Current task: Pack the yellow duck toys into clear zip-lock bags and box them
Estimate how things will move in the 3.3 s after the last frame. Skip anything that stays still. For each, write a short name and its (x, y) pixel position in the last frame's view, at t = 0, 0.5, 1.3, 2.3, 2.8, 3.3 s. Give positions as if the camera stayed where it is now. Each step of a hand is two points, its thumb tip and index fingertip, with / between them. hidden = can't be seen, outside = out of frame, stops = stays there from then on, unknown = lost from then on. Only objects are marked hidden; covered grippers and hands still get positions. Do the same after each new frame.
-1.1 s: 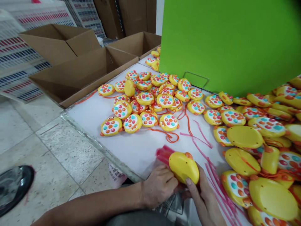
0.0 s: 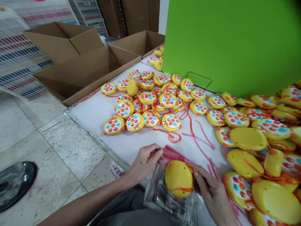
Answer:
yellow duck toy: (179, 178) (174, 176) (176, 188) (176, 193) (178, 191) (175, 189)
left hand: (163, 153)/(164, 158) (161, 167)/(163, 171) (166, 163)/(166, 167) (165, 161)/(167, 166) (169, 163)/(169, 166) (163, 158)/(164, 162)
right hand: (194, 174)/(188, 164) (187, 174)/(184, 164) (178, 181)/(176, 185) (239, 202)/(240, 204) (226, 203)/(225, 195) (198, 179)/(195, 180)

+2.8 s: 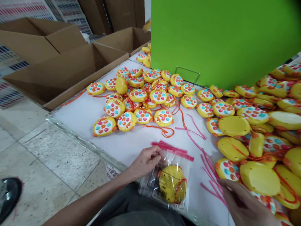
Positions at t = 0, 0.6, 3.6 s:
left hand: (163, 157)/(163, 160) (157, 154)/(158, 158) (83, 187)/(90, 187)
right hand: (218, 187)/(217, 180) (192, 169)/(189, 171) unknown

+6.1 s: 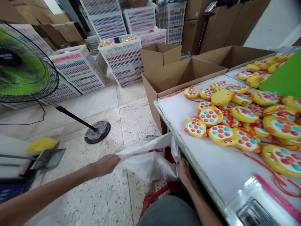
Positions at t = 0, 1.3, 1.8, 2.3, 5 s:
white woven sack: (148, 160) (146, 146) (152, 148) (143, 139) (142, 153)
left hand: (122, 161)/(118, 166) (147, 115)/(146, 112) (143, 171)/(145, 172) (121, 127)/(125, 126) (111, 152)/(114, 143)

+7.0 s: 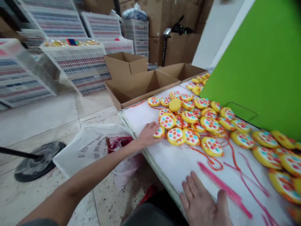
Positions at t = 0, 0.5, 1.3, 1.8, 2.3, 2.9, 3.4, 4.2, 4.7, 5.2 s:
yellow duck toy: (159, 131) (174, 110) (290, 178) (275, 187) (250, 197) hidden hidden outside (222, 224) (225, 213)
clear plastic bag: (212, 195) (212, 195) (212, 195) (212, 195) (212, 195) (214, 207) (215, 214) (223, 216) (224, 219) (227, 207)
left hand: (163, 137)/(161, 126) (180, 99)/(182, 98) (237, 195)/(232, 198) (228, 212)/(232, 202) (222, 197)/(223, 192) (220, 195)/(227, 188) (226, 205)/(223, 207) (228, 181)/(225, 187) (219, 186)/(227, 195) (213, 176)/(216, 181)
right hand: (233, 192)/(197, 173) outside/(240, 185) outside outside/(292, 182) (273, 201)/(263, 192) unknown

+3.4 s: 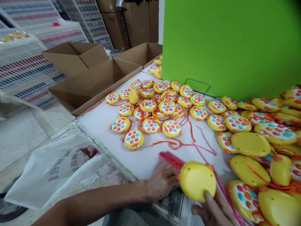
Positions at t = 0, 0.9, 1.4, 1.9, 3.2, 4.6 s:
yellow duck toy: hidden (175, 201) (173, 200) (176, 189) (50, 80) hidden
yellow duck toy: (134, 139) (134, 139) (134, 139) (134, 139) (134, 139) (196, 169)
clear plastic bag: (172, 191) (173, 193) (171, 197) (175, 185) (53, 80) hidden
left hand: (178, 182)/(178, 183) (175, 164)/(173, 169) (170, 170)/(177, 175) (165, 163)/(168, 166) (102, 149)/(104, 148) (174, 174)/(176, 169)

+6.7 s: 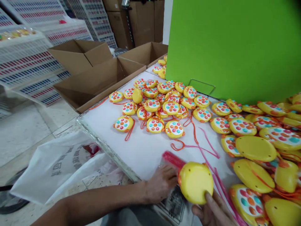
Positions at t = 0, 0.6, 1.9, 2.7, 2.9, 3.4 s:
yellow duck toy: hidden (186, 178) (171, 199) (175, 186) (174, 187) (170, 187)
clear plastic bag: (175, 195) (171, 192) (170, 200) (174, 186) (173, 186) (169, 188)
left hand: (179, 183)/(178, 183) (166, 166)/(168, 164) (168, 174)/(177, 179) (167, 164)/(168, 166) (168, 164)/(167, 166) (160, 164)/(162, 168)

